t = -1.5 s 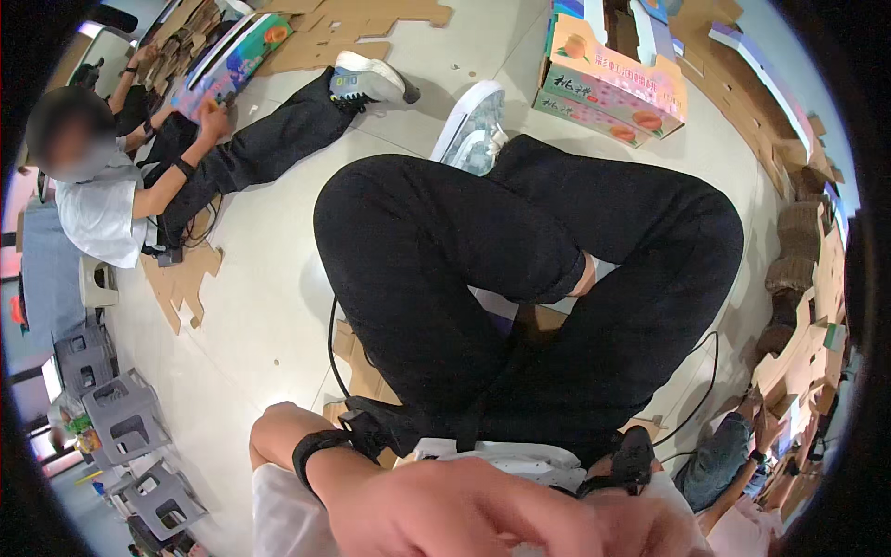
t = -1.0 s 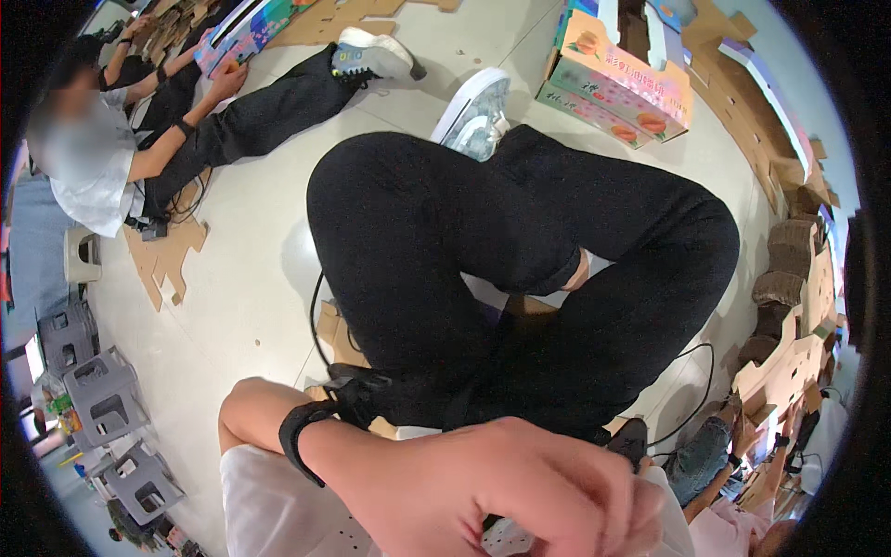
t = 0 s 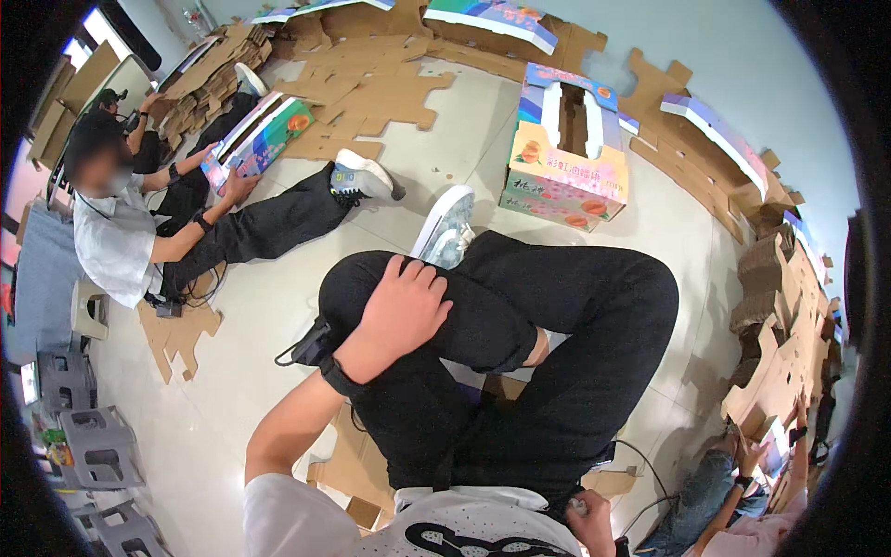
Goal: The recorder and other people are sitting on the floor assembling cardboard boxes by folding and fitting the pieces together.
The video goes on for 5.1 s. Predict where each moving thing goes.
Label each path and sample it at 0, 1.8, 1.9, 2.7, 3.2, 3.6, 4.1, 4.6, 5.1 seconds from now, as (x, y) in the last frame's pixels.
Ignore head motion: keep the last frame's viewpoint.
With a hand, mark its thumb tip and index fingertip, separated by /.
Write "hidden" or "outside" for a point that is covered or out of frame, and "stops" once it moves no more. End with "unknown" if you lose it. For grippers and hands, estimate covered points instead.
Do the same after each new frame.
left hand: (444, 307)/(439, 285) (534, 488)/(525, 475) (532, 488)/(523, 474) (524, 510)/(520, 495) (386, 433)/(378, 422) (351, 304)/(339, 305) (409, 246)/(408, 246) (476, 248)/(473, 239) (483, 235)/(468, 208)
right hand: (568, 510)/(571, 504) (541, 493)/(543, 494) (541, 493)/(543, 493) (536, 495)/(544, 493) (603, 509)/(608, 492) (744, 400)/(738, 395) (682, 306)/(686, 294) (649, 304)/(651, 302) (651, 285)/(656, 276)

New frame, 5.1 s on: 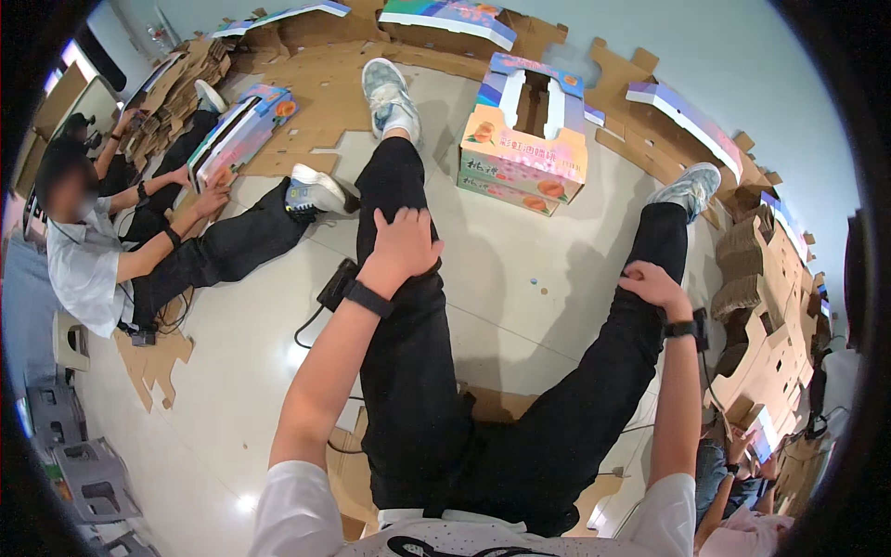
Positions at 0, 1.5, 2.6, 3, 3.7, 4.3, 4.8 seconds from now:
colorful peach-print cardboard box: (528, 125) (554, 159) (546, 164) (556, 164) (553, 165) (562, 165) (692, 287)
left hand: (438, 243)/(422, 216) (509, 183)/(495, 184) (481, 178)/(461, 182) (500, 185)/(486, 184) (495, 184)/(479, 181) (475, 177)/(471, 173) (485, 231)/(481, 208)
right hand: (621, 280)/(626, 270) (595, 215)/(590, 217) (582, 227)/(577, 229) (604, 215)/(600, 220) (596, 216)/(596, 224) (615, 220)/(604, 224) (714, 373)/(701, 359)

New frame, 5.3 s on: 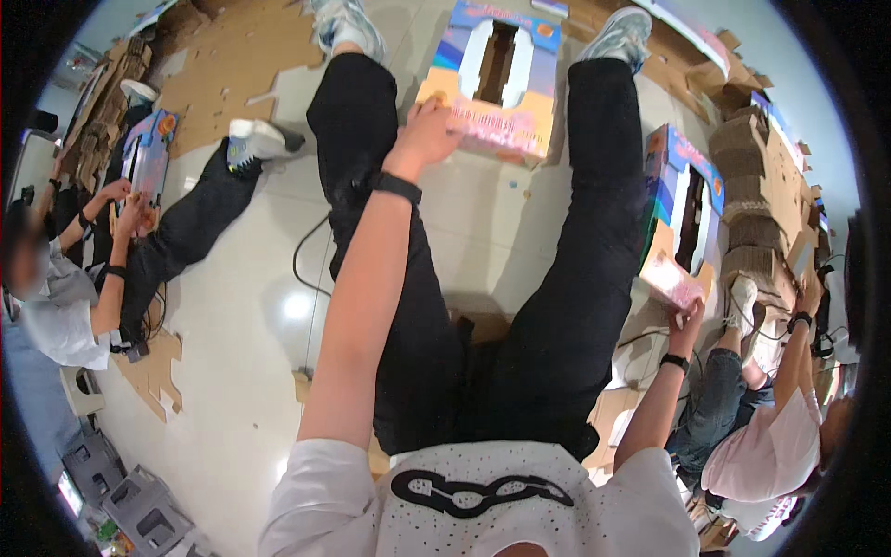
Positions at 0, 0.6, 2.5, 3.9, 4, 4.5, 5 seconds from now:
colorful peach-print cardboard box: (493, 77) (493, 77) (493, 77) (496, 94) stops
left hand: (458, 135)/(451, 113) (317, 49)/(364, 13) (414, 81)/(394, 76) (437, 145)/(420, 127) (441, 144)/(417, 130) (445, 134)/(413, 134) (454, 128)/(419, 111)
right hand: (703, 301)/(691, 304) (732, 213)/(724, 162) (555, 140)/(576, 114) (525, 165)/(550, 152) (525, 165)/(548, 154) (526, 172)/(552, 163) (532, 164)/(567, 142)

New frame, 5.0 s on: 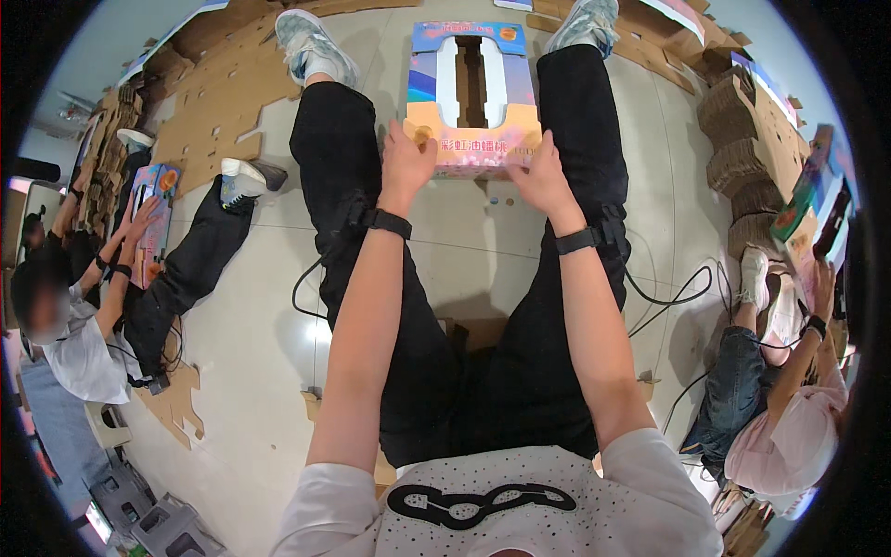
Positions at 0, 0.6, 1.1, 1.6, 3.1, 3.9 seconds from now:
colorful peach-print cardboard box: (149, 220) (149, 220) (149, 220) (149, 220) (301, 101) (456, 70)
left hand: (432, 139)/(398, 127) (448, 151)/(416, 121) (458, 157)/(435, 127) (464, 160)/(440, 128) (365, 119)/(301, 97) (449, 150)/(453, 98)
right hand: (514, 163)/(547, 136) (509, 189)/(514, 175) (501, 197)/(500, 197) (503, 198)/(505, 196) (504, 178)/(534, 143) (495, 164)/(558, 100)

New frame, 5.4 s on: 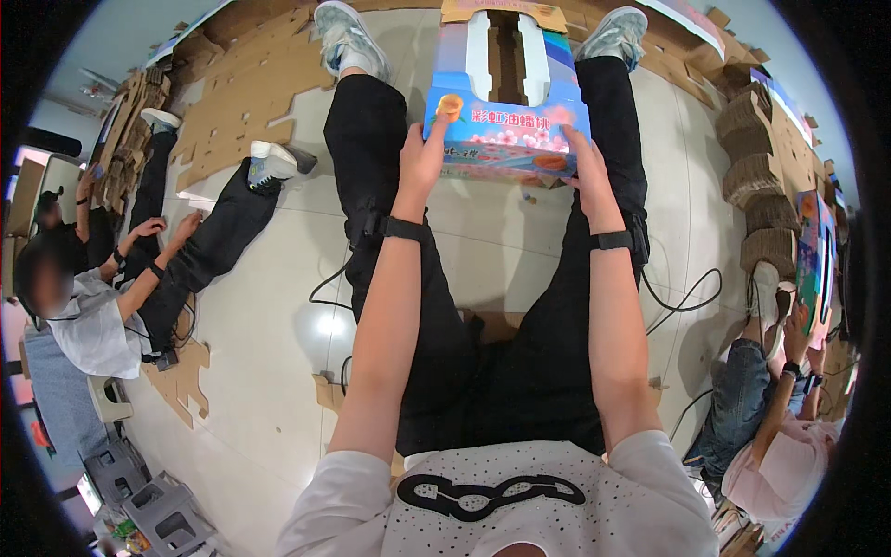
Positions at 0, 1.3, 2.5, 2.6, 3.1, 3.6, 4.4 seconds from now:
colorful peach-print cardboard box: (505, 86) (520, 71) (518, 89) (501, 106) (484, 119) (470, 110) (478, 111)
left hand: (441, 115)/(432, 129) (491, 135)/(458, 133) (436, 125)/(400, 123) (427, 124)/(387, 123) (456, 127)/(388, 123) (425, 116)/(373, 102) (401, 123)/(391, 100)
right hand: (571, 129)/(571, 131) (647, 76)/(671, 90) (660, 157)/(638, 154) (645, 209)/(616, 214) (617, 134)/(645, 130) (582, 136)/(575, 135) (578, 137)/(560, 144)

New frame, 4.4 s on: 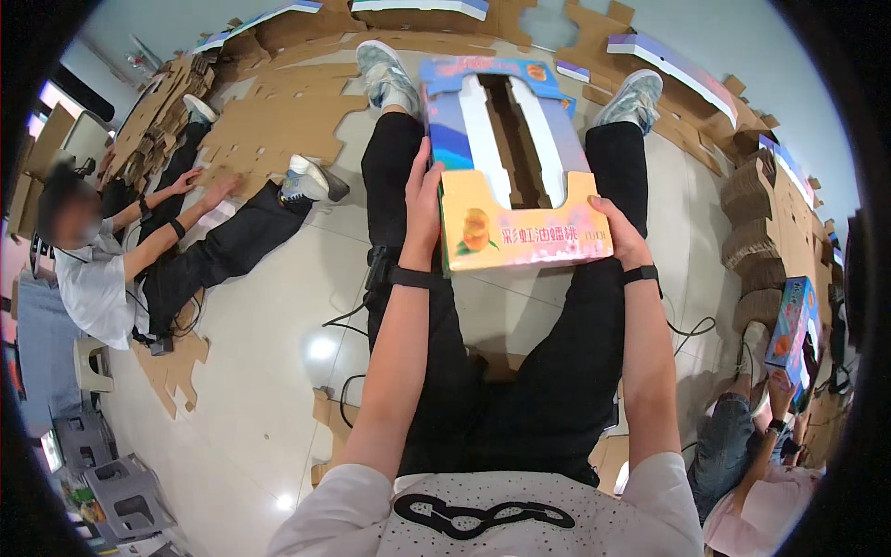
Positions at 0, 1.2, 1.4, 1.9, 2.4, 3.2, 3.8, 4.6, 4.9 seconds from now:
colorful peach-print cardboard box: (510, 164) (524, 141) (535, 139) (541, 132) (535, 137) (528, 147) stops
left hand: (440, 165)/(432, 141) (453, 157)/(429, 166) (456, 161)/(449, 177) (468, 164)/(470, 165) (474, 169)/(468, 173) (463, 194)/(442, 187) (409, 308)/(384, 270) (437, 234)/(396, 197) (433, 206)/(402, 171)
right hand: (593, 197)/(575, 203) (574, 183)/(567, 186) (584, 180)/(573, 181) (605, 176)/(596, 166) (591, 173)/(579, 176) (595, 224)/(614, 207) (619, 310)/(633, 307) (642, 319)/(647, 325) (594, 267)/(628, 244)

